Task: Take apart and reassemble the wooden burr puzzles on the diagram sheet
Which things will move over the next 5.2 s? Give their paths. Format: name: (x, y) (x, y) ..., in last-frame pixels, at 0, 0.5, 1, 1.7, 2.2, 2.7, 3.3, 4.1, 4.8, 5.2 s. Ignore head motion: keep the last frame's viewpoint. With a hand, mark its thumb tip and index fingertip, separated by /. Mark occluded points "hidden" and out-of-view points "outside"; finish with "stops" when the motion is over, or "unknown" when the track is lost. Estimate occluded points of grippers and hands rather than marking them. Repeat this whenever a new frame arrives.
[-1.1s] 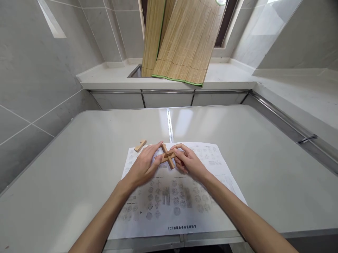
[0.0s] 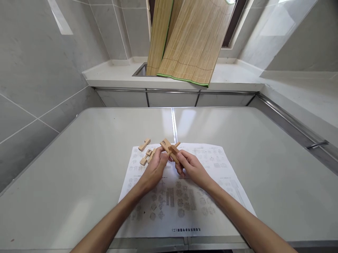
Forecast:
wooden puzzle plank with oval slot: (172, 150) (170, 152) (166, 155) (167, 155) (165, 159) (166, 160) (164, 161) (173, 149) (165, 158) (167, 163)
wooden puzzle plank with side notch: (170, 150) (168, 152) (163, 154) (165, 152) (161, 156) (160, 155) (158, 158) (173, 148) (168, 160) (166, 163)
reddish wooden puzzle plank with cross notch: (173, 150) (171, 156) (164, 159) (169, 157) (165, 161) (165, 161) (172, 158) (133, 148) (132, 154) (132, 158)
left hand: (165, 150)/(170, 151) (170, 158)/(172, 148) (172, 159)/(171, 146) (173, 164)/(169, 146) (172, 164)/(165, 157) (173, 164)/(169, 156) (176, 166)/(173, 146) (140, 155)/(130, 139) (155, 162)/(154, 162) (161, 175)/(162, 182)
right hand: (175, 153)/(176, 164) (172, 160)/(173, 166) (171, 164)/(173, 170) (172, 162)/(169, 167) (168, 168)/(171, 175) (168, 166)/(171, 174) (168, 168)/(172, 176) (173, 156)/(178, 166) (169, 166)/(175, 175) (170, 170)/(171, 179)

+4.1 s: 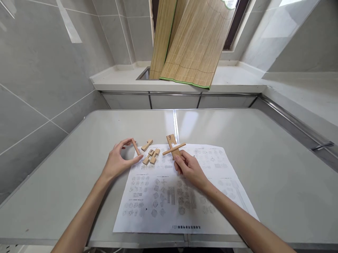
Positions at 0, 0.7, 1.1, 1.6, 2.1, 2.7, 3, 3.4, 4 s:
wooden puzzle plank with oval slot: (174, 149) (166, 157) (168, 161) (166, 161) (174, 171) (161, 168) (137, 162) (141, 161) (142, 166)
wooden puzzle plank with side notch: (174, 147) (168, 158) (165, 160) (167, 163) (164, 172) (127, 158) (126, 159) (129, 162) (128, 167)
reddish wooden puzzle plank with cross notch: (136, 148) (136, 154) (135, 157) (135, 157) (135, 157) (135, 157) (135, 157) (135, 158) (135, 162)
left hand: (143, 154)/(134, 139) (156, 160)/(156, 161) (162, 172)/(163, 180) (162, 173)/(161, 184) (163, 181)/(167, 166) (129, 164)/(126, 167) (130, 162)/(125, 168) (135, 166)/(127, 170) (122, 198)/(120, 199)
right hand: (174, 155)/(178, 165) (170, 164)/(176, 173) (170, 167)/(172, 176) (170, 168)/(170, 159) (176, 165)/(174, 165) (161, 153)/(159, 157) (131, 152)/(134, 154) (135, 150)/(135, 150) (176, 201)/(174, 205)

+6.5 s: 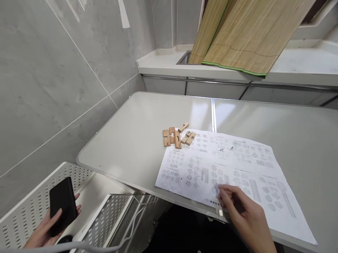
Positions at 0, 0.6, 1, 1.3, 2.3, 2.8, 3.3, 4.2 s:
black smartphone: (63, 205) (64, 202) (71, 200) (74, 198) hidden hidden (134, 176) (134, 176)
left hand: (66, 210)/(68, 195) (44, 201)/(69, 191) (50, 193)/(74, 188) (53, 192)/(75, 186) unknown
right hand: (220, 194)/(218, 191) (222, 196)/(219, 192) (223, 195)/(218, 192) (222, 195)/(218, 192) (223, 194)/(219, 192) (223, 194)/(219, 191) (221, 191)/(217, 190) (205, 141)/(203, 145)

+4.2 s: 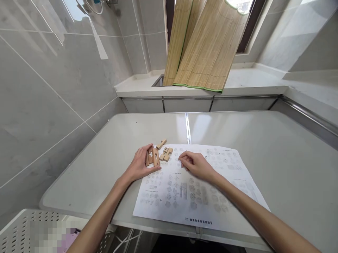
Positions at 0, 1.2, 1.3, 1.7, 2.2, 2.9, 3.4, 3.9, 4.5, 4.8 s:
wooden puzzle plank with oval slot: (156, 157) (168, 156) (173, 158) (184, 162) (186, 158) (193, 150) (198, 140) (198, 142) (196, 140) (195, 140)
wooden puzzle plank with side notch: (147, 159) (157, 182) (157, 182) (157, 179) (157, 175) (176, 158) (190, 146) stops
reddish wooden puzzle plank with cross notch: (151, 155) (162, 159) (166, 160) (177, 162) (180, 158) (190, 149) (201, 139) (201, 138) (201, 139) (202, 141)
left hand: (160, 168)/(154, 145) (171, 168)/(166, 146) (175, 171)/(170, 146) (187, 180)/(182, 146) (159, 180)/(150, 180) (176, 161)/(171, 159) (190, 146)/(189, 151) (189, 148)/(192, 152) (185, 148)/(190, 151) (186, 147)/(189, 152)
right hand: (180, 159)/(180, 163) (180, 158)/(177, 155) (180, 158)/(175, 155) (183, 156)/(173, 159) (185, 152)/(177, 154) (193, 144)/(193, 153) (198, 139)/(197, 142) (200, 138)/(195, 141) (198, 140)/(192, 137) (198, 142)/(192, 136)

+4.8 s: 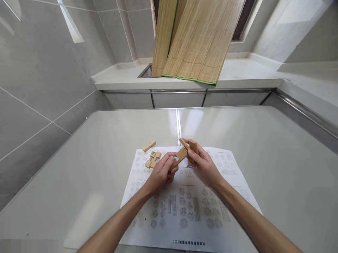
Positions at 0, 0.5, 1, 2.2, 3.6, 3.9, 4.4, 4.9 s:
wooden puzzle plank with oval slot: (186, 146) (185, 147) (182, 149) (178, 155) (177, 151) (177, 151) (177, 152) (185, 160)
reddish wooden puzzle plank with cross notch: (193, 147) (196, 149) (194, 151) (188, 152) (189, 152) (189, 152) (194, 149) (209, 145)
left hand: (175, 156)/(178, 161) (175, 156)/(178, 161) (174, 156)/(178, 161) (173, 155)/(172, 162) (175, 156)/(176, 156) (175, 155)/(176, 155) (175, 155)/(175, 156) (180, 162)/(181, 159)
right hand: (189, 149)/(182, 141) (187, 151)/(181, 142) (185, 152)/(179, 144) (183, 153)/(191, 165) (183, 153)/(187, 162) (183, 153)/(187, 162) (192, 144)/(188, 151) (211, 134)/(203, 141)

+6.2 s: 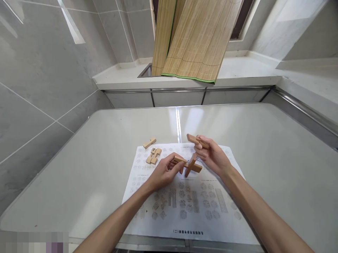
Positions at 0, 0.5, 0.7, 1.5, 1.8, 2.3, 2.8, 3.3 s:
wooden puzzle plank with oval slot: (191, 165) (181, 160) (177, 159) (173, 160) (173, 163) (173, 165) stops
wooden puzzle plank with side notch: (189, 165) (179, 158) (174, 157) (172, 156) (172, 156) (171, 158) stops
reddish wooden puzzle plank with cross notch: (198, 142) (198, 142) (197, 157) (178, 157) (174, 161) (174, 163) stops
left hand: (186, 162)/(185, 167) (176, 152)/(179, 158) (171, 148)/(178, 156) (169, 147)/(174, 154) (167, 146)/(174, 154) (166, 146)/(175, 154) (167, 146)/(174, 158) (168, 147)/(174, 159)
right hand: (199, 138)/(200, 142) (199, 138)/(200, 145) (194, 139)/(192, 149) (183, 149)/(179, 152) (180, 153)/(175, 153) (178, 155)/(176, 158) stops

